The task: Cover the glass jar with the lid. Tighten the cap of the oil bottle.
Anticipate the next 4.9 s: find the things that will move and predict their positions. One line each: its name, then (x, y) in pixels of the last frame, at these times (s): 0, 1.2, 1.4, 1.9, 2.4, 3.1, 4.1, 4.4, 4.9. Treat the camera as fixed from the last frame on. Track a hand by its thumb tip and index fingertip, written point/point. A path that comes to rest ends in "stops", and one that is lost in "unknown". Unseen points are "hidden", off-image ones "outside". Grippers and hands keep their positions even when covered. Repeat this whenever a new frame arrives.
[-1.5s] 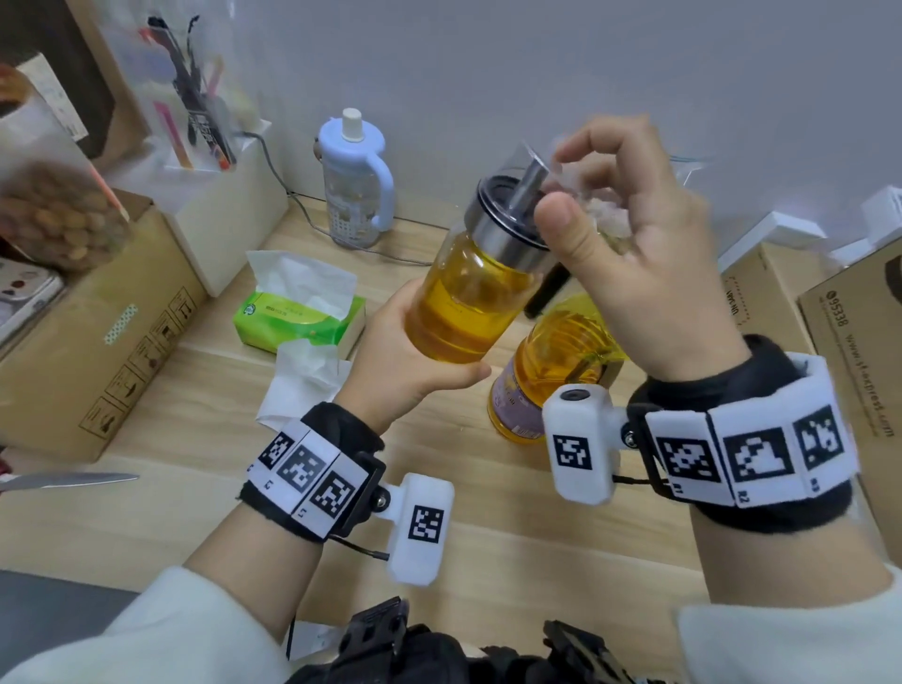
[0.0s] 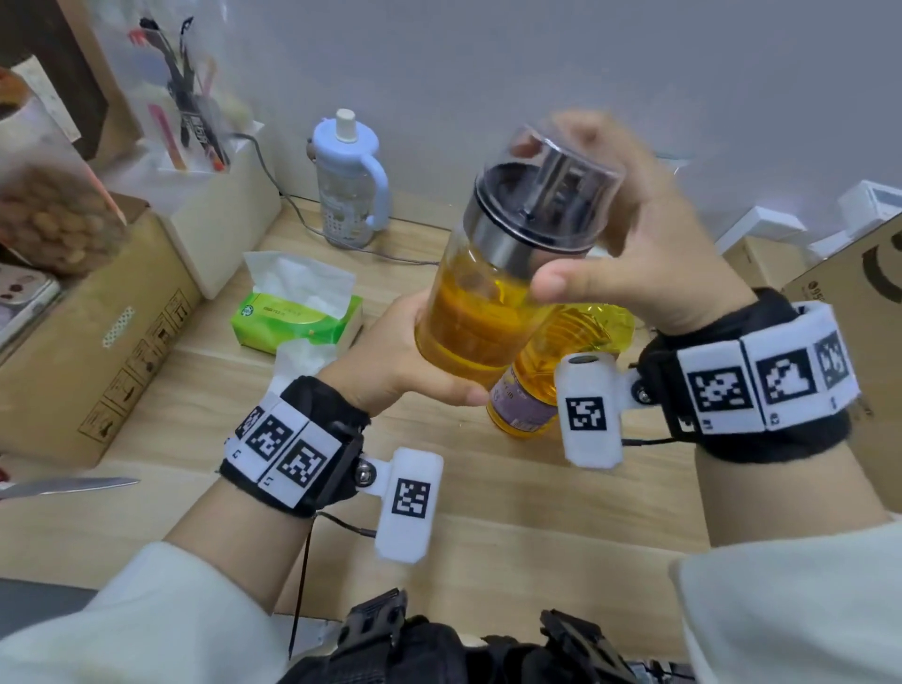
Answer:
glass oil dispenser jar with flip lid: (505, 268) (439, 327) (416, 350) (419, 363) (422, 355) stops
small gold bottle cap: hidden hidden (604, 441) (604, 441) (604, 441) (608, 433) (653, 301) stops
left hand: (489, 397)/(505, 317) (463, 396)/(436, 310) (438, 394)/(425, 329) (396, 396)/(437, 349) (568, 364)/(590, 337) (630, 397)/(593, 402) (571, 380)/(575, 383) stops
right hand: (513, 264)/(510, 136) (433, 330)/(506, 239) (423, 355)/(469, 296) (425, 399)/(441, 336) (565, 462)/(560, 457) (603, 436)/(609, 428) (640, 318)/(619, 276) (609, 299)/(659, 288) (617, 301)/(648, 273)

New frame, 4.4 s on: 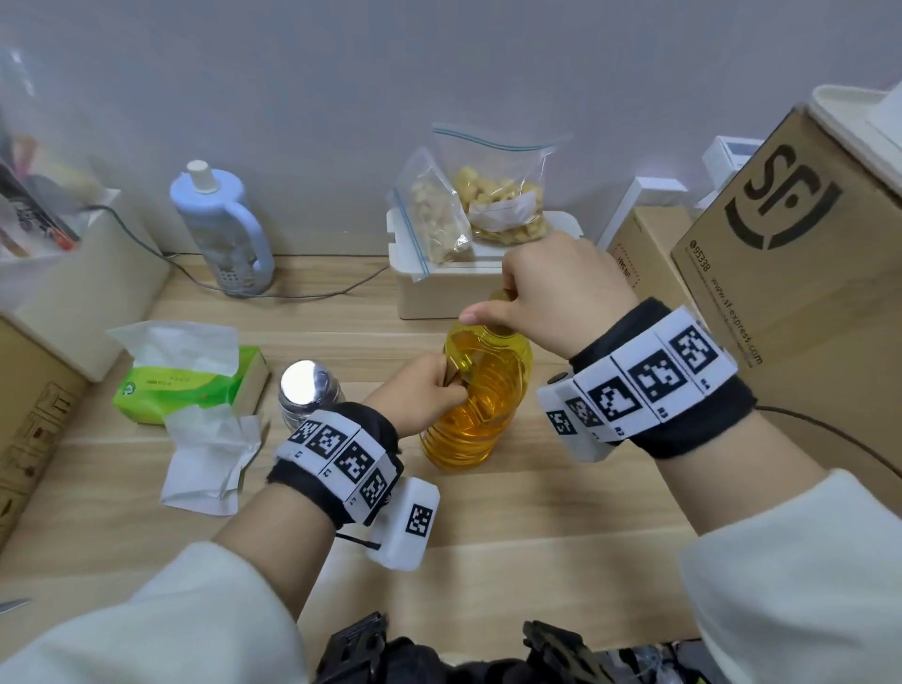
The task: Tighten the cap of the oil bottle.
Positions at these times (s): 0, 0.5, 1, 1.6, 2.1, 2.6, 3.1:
right hand: (455, 311)/(511, 288) (463, 311)/(497, 275) (482, 313)/(494, 283) (468, 296)/(516, 273) (485, 317)/(499, 286) (469, 308)/(519, 284) (496, 316)/(489, 292)

